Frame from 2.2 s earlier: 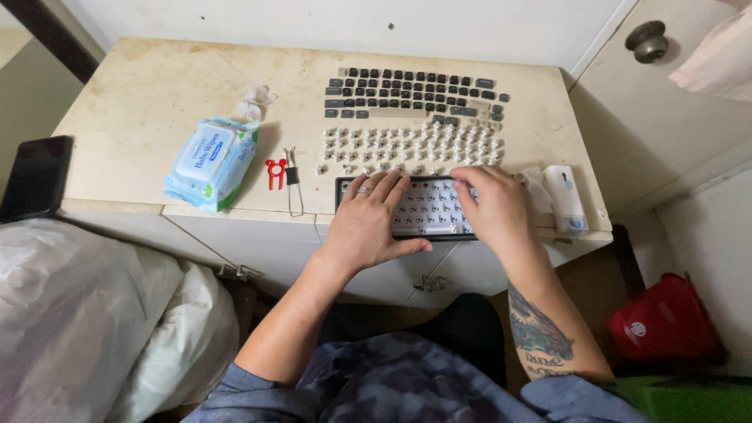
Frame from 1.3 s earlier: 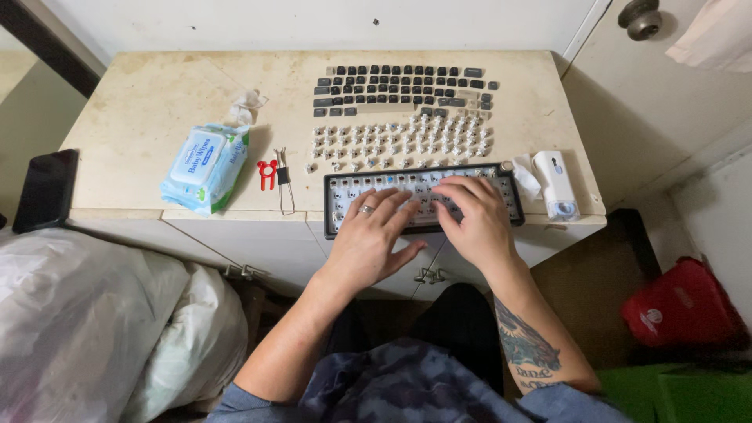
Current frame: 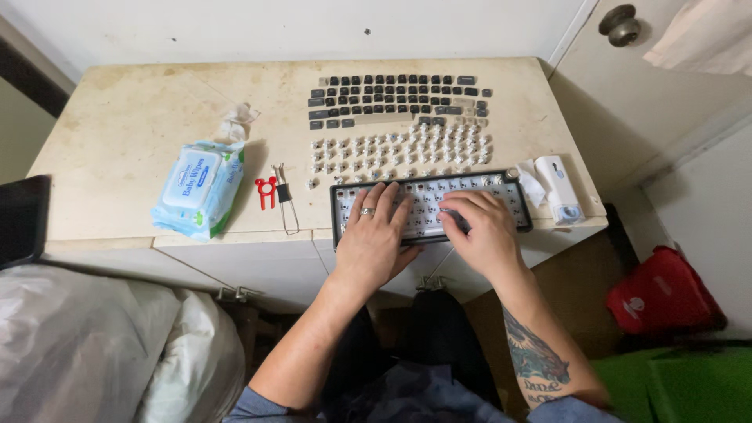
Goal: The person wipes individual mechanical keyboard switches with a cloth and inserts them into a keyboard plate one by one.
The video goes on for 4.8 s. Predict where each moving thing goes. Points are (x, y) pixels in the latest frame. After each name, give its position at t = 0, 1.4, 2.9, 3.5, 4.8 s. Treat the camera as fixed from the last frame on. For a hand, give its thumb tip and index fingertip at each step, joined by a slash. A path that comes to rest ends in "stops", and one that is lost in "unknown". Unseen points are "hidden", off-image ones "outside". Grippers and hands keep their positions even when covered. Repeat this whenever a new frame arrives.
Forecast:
white cleaning wipe: (531, 186) (531, 186) (480, 198) (438, 194) (437, 229)
white keyboard switch: hidden hidden (452, 204) (438, 209) (429, 208)
left hand: (418, 250)/(406, 192) (409, 126)/(405, 132) (452, 211)/(454, 196) (439, 219)/(439, 202) (421, 217)/(428, 203)
right hand: (443, 215)/(445, 206) (451, 180)/(454, 168) (489, 202)/(490, 188) (448, 215)/(450, 206) (437, 216)/(438, 203)

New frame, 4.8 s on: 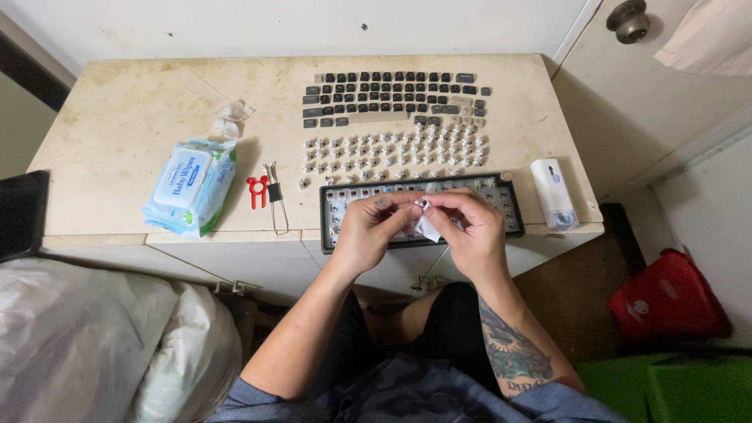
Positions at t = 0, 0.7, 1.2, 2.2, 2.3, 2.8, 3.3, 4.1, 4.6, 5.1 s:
white cleaning wipe: (429, 226) (432, 214) (416, 193) (419, 218) (422, 219) (525, 172) (521, 197) stops
white keyboard switch: (422, 204) (421, 206) (413, 205) (423, 208) (423, 207) (454, 202) (506, 208) (423, 190) (423, 189) (430, 183)
left hand: (414, 213)/(421, 199) (416, 217)/(415, 199) (410, 212)/(409, 200) (417, 220)/(420, 200) (418, 217)/(418, 199) (452, 212)/(450, 199) (502, 217)/(510, 200) (400, 251)/(367, 178) (396, 259)/(362, 180) (397, 262)/(364, 179)
right hand: (429, 212)/(431, 199) (432, 209)/(430, 200) (427, 211)/(424, 200) (434, 209)/(428, 199) (435, 208)/(432, 198) (542, 179)/(548, 172) (511, 213)/(512, 196) (430, 199)/(426, 183) (429, 196)/(425, 184) (435, 192)/(431, 180)

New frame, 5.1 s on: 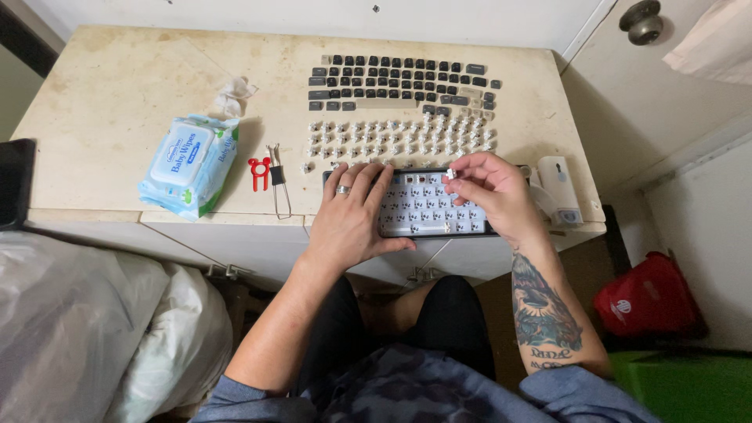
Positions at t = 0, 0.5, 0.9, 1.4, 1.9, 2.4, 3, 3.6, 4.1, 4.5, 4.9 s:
left hand: (413, 252)/(385, 165) (411, 249)/(386, 164) (411, 248)/(386, 162) (411, 250)/(384, 163) (411, 251)/(383, 163) (410, 248)/(382, 166) (412, 244)/(384, 164) (441, 181)/(426, 155) (428, 109)/(426, 112) (427, 111)/(423, 113) (446, 113)/(435, 111)
right hand: (455, 183)/(451, 171) (451, 183)/(448, 166) (438, 184)/(433, 173) (435, 183)/(434, 175) (433, 180)/(432, 174) (432, 179)/(432, 178) (435, 179)/(434, 177) (468, 166)/(467, 144) (471, 149)/(477, 114) (470, 150)/(476, 112) (475, 145)/(485, 108)

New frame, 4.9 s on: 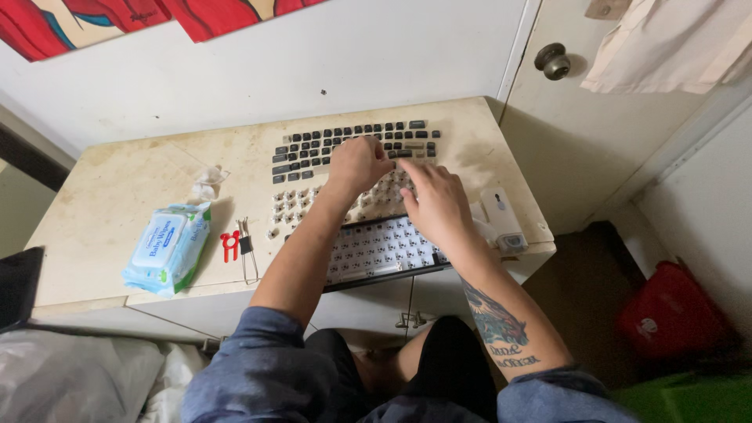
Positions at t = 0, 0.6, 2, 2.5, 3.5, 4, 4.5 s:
white cleaning wipe: (481, 220) (481, 220) (438, 253) (427, 254) (419, 237) (428, 265) (454, 230)
white keyboard switch: hidden (407, 216) (435, 235) (429, 243) (419, 248) (422, 246) (418, 235)
left hand: (387, 166)/(378, 166) (401, 225)/(404, 214) (432, 247)/(432, 234) (427, 254)/(426, 242) (419, 258)/(417, 249) (414, 257)/(414, 239) (419, 246)/(412, 238)
right hand: (404, 190)/(404, 159) (412, 224)/(413, 211) (448, 246)/(447, 239) (434, 245)/(431, 234) (430, 250)/(425, 245) (437, 247)/(431, 240) (465, 227)/(464, 219)

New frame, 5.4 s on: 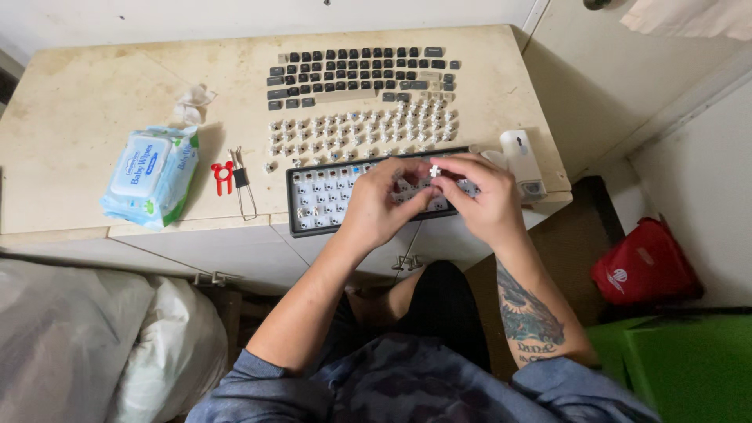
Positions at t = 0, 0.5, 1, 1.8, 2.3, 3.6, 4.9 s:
white keyboard switch: (435, 172) (416, 164) (407, 162) (401, 165) (392, 169) hidden hidden
left hand: (431, 195)/(423, 169) (412, 185)/(417, 162) (411, 234)/(369, 157) (411, 237)/(372, 155) (409, 235)/(368, 157) (410, 232)/(369, 161) (394, 102)/(396, 106)
right hand: (441, 180)/(438, 160) (427, 183)/(424, 160) (413, 168)/(410, 155) (409, 169)/(406, 158) (400, 175)/(395, 167) (402, 173)/(394, 163) (437, 124)/(434, 99)

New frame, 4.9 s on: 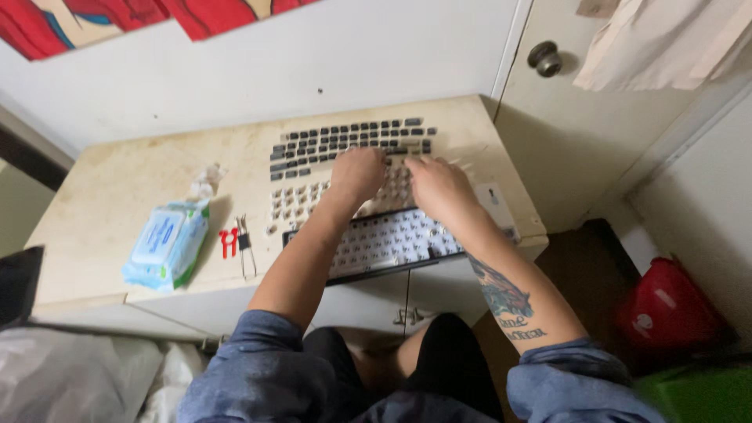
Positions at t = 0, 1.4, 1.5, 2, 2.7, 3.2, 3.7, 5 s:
white cleaning wipe: (481, 218) (481, 218) (481, 218) (474, 226) (451, 268) (450, 268) (442, 275) (443, 264)
white keyboard switch: hidden (433, 204) (437, 208) (450, 219) (443, 240) stops
left hand: (379, 165)/(382, 168) (427, 211)/(432, 199) (435, 215)/(440, 206) (448, 227)/(452, 217) (438, 249)/(440, 240) (434, 249)/(436, 242) (434, 248)/(432, 236) (435, 249)/(439, 238)
right hand: (415, 180)/(411, 160) (450, 211)/(448, 202) (481, 199)/(479, 190) (480, 227)/(483, 221) (453, 245)/(448, 235) (449, 246)/(448, 239) (450, 249)/(447, 243) (452, 244)/(451, 236)

